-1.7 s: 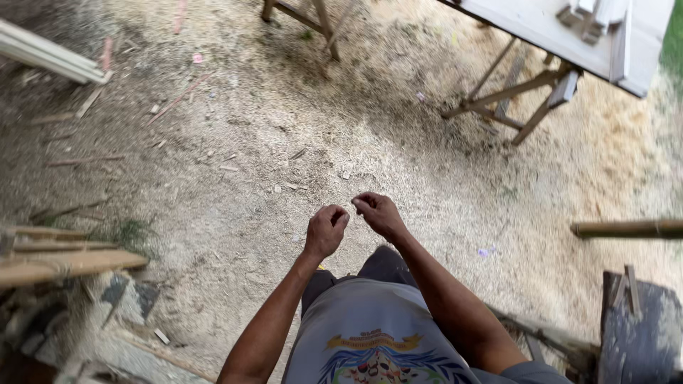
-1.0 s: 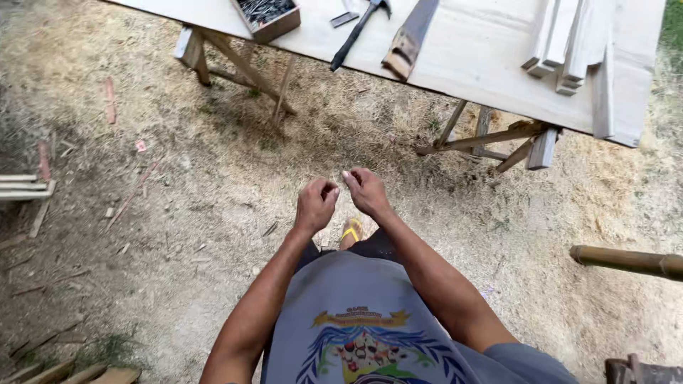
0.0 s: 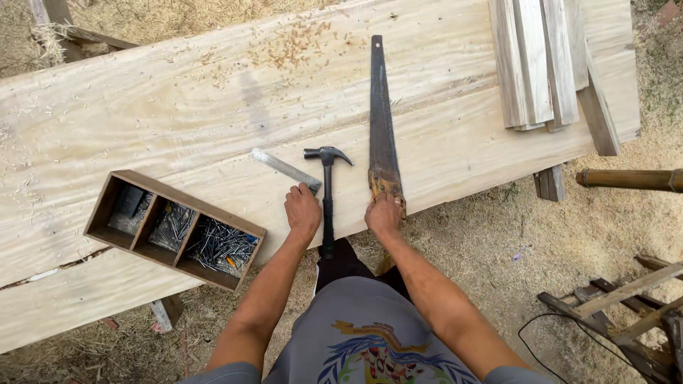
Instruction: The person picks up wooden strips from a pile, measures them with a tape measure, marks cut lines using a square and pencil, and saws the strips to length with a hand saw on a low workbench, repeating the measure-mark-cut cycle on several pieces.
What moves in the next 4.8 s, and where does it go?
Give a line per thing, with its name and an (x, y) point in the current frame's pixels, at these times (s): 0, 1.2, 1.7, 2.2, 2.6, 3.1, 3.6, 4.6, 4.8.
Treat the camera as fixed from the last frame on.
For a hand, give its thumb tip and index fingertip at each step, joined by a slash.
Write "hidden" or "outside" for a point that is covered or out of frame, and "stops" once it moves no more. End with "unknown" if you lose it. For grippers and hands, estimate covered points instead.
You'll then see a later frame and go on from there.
hand saw with wooden handle: (382, 133) outside outside outside outside outside outside outside outside
small dark try square: (290, 172) outside outside outside outside outside outside outside outside
left hand: (318, 198)/(306, 189) outside outside outside outside outside outside outside outside
right hand: (367, 200)/(378, 192) outside outside outside outside outside outside outside outside

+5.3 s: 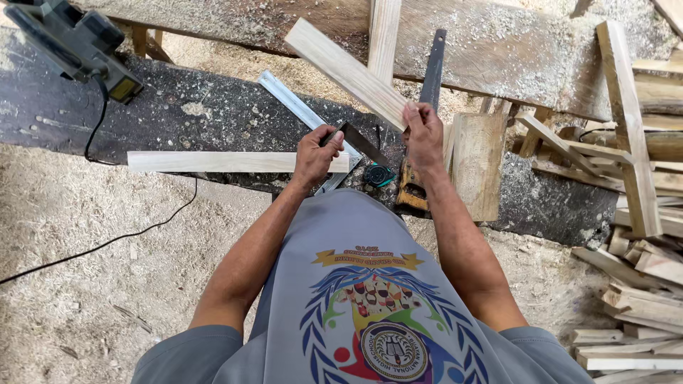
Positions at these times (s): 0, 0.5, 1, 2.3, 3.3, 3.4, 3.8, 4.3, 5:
small dark try square: (361, 143) (357, 137) (357, 141) (485, 193) (496, 202) stops
short pale wooden strip: (352, 77) (327, 86) (439, 106) (470, 176) (447, 186) stops
yellow pencil: hidden hidden (431, 175) hidden (507, 194) (507, 195) (515, 191) (510, 194) (510, 196)
left hand: (342, 134)/(342, 140) (336, 133)/(338, 139) (320, 119)/(324, 131) (484, 170)/(471, 172) (507, 176)/(497, 169) (505, 180)/(500, 162) stops
right hand: (408, 107)/(407, 115) (391, 115)/(386, 123) (425, 165)/(430, 157) (522, 166)/(526, 156) (497, 185)/(488, 186) (497, 184)/(489, 185) (527, 187)/(512, 186) (506, 194)/(507, 182) (505, 193)/(506, 181)

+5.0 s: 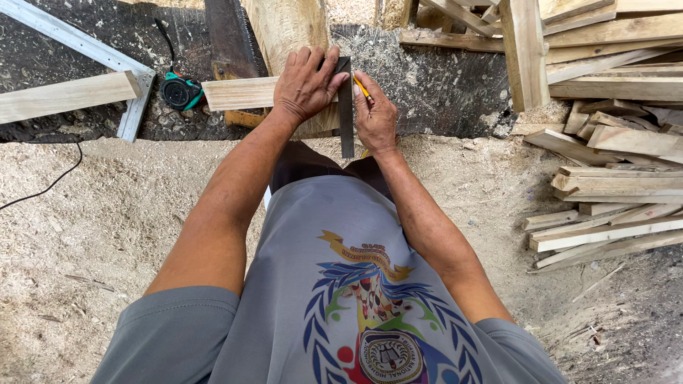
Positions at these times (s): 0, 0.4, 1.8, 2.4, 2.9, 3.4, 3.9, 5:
small dark try square: (346, 101) (346, 102) (347, 102) (393, 84) (389, 72) (349, 85) (351, 100) (352, 103)
short pale wooden strip: (271, 92) (271, 91) (272, 91) (277, 87) (279, 76) (270, 75) (272, 83) (276, 91)
yellow pencil: (364, 90) (363, 89) (370, 109) (400, 107) (395, 109) (365, 111) (381, 87) (369, 97)
left hand: (351, 73)/(340, 39) (350, 72)/(338, 41) (352, 68)/(341, 42) (347, 102)/(344, 57) (354, 87)/(343, 54) (350, 58)/(325, 16) (347, 75)/(337, 51) (349, 79)/(336, 61)
right hand: (354, 87)/(356, 70) (354, 87)/(356, 69) (357, 105)/(361, 104) (383, 98)/(388, 100) (375, 94)/(377, 101) (345, 104)/(350, 108) (382, 86)/(377, 83) (364, 98)/(365, 80)

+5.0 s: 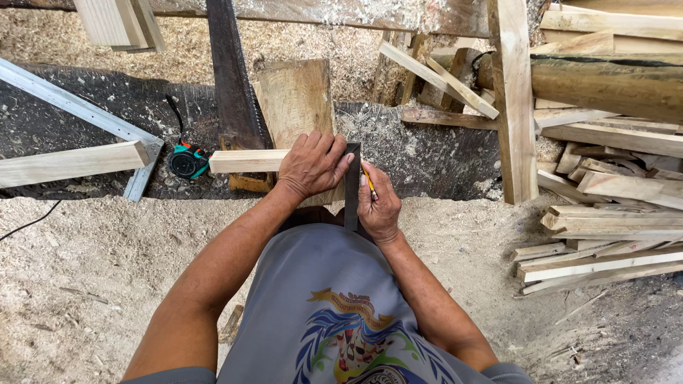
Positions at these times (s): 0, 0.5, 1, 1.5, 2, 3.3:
hand saw with wooden handle: (235, 91) (235, 91) (235, 91) (235, 91) (235, 91) (205, 98)
small dark try square: (352, 181) (352, 181) (351, 180) (383, 156) (410, 140) (391, 187)
short pale wooden strip: (280, 161) (279, 159) (277, 157) (282, 155) (288, 168) (290, 170)
yellow pencil: (369, 181) (369, 183) (368, 202) hidden hidden (360, 196)
left hand: (350, 157)/(339, 139) (350, 155)/(338, 139) (349, 154)/(336, 137) (354, 155)/(339, 115) (349, 180)/(324, 140) (202, 103)/(201, 107)
right hand: (364, 178)/(365, 163) (364, 177)/(365, 162) (363, 190)/(362, 178) (372, 173)/(372, 176) (397, 152)/(418, 133) (298, 199)/(315, 180)

